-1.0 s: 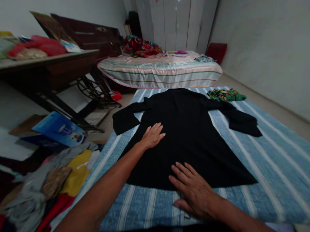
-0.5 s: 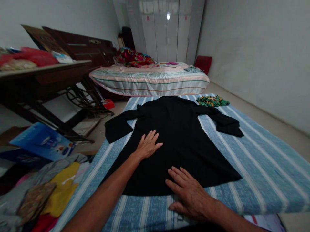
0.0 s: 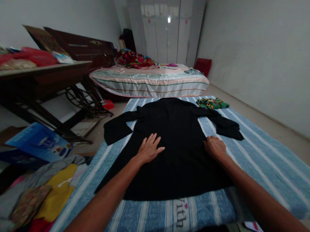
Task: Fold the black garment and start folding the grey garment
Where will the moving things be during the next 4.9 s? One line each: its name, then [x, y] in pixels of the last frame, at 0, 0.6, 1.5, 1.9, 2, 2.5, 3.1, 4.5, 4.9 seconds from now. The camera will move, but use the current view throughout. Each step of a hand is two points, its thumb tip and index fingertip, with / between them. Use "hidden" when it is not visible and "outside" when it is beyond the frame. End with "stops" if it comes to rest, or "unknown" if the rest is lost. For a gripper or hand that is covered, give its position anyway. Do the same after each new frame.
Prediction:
right hand: [205, 141]/[209, 142] [208, 141]/[210, 143] [204, 152]/[204, 145] [204, 158]/[204, 147] [200, 166]/[200, 153] [194, 160]/[194, 149] [181, 129]/[181, 126] [163, 128]/[160, 131] [162, 130]/[159, 132]

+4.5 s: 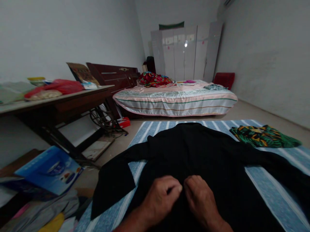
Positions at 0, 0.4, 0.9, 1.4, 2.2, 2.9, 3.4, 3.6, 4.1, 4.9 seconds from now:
black long-sleeved garment: [194, 184] [194, 184] [195, 184] [195, 184] [195, 184] [188, 180] [186, 178] stops
left hand: [178, 185]/[180, 192] [156, 142]/[151, 140] [155, 136]/[151, 136] [149, 142]/[142, 144] [153, 152]/[145, 162] [158, 149]/[157, 147] [181, 139]/[176, 134] [186, 138]/[182, 133] [192, 137]/[186, 131] [189, 138]/[184, 132]

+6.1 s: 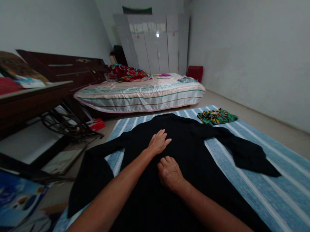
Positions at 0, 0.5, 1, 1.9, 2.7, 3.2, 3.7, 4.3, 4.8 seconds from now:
black long-sleeved garment: [166, 164] [166, 164] [166, 164] [167, 167] [161, 162] stops
left hand: [170, 140]/[168, 136] [165, 190]/[161, 176] outside/[180, 206] outside/[175, 199] [184, 146]/[175, 139] [185, 147]/[176, 140] unknown
right hand: [161, 170]/[160, 170] [174, 173]/[174, 171] [213, 201]/[213, 179] [226, 173]/[221, 172] [201, 138]/[202, 140] [206, 137]/[205, 141] [202, 132]/[204, 138] [204, 134]/[204, 134] [202, 135]/[202, 129]

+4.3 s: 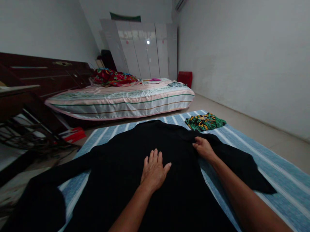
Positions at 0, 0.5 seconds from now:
right hand: [193, 144]/[193, 145] [190, 146]/[191, 138]

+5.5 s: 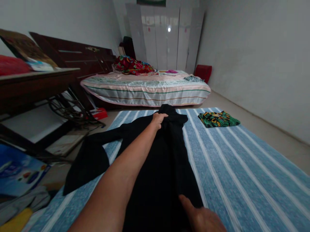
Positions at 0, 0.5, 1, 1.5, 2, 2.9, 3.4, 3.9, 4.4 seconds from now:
black long-sleeved garment: [159, 164] [154, 175] [154, 173] [151, 188] [149, 185] [153, 179] [154, 182] [146, 205] [145, 212]
left hand: [169, 116]/[166, 115] [161, 122]/[156, 120] [160, 125]/[152, 117] [170, 226]/[176, 212] outside outside outside outside outside

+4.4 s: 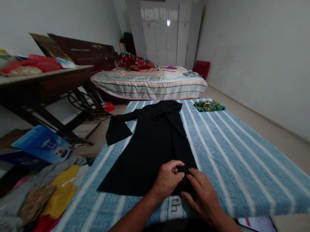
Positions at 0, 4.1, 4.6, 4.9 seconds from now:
left hand: [182, 175]/[185, 167] [171, 117]/[166, 111] [173, 115]/[170, 108] [171, 116]/[167, 110]

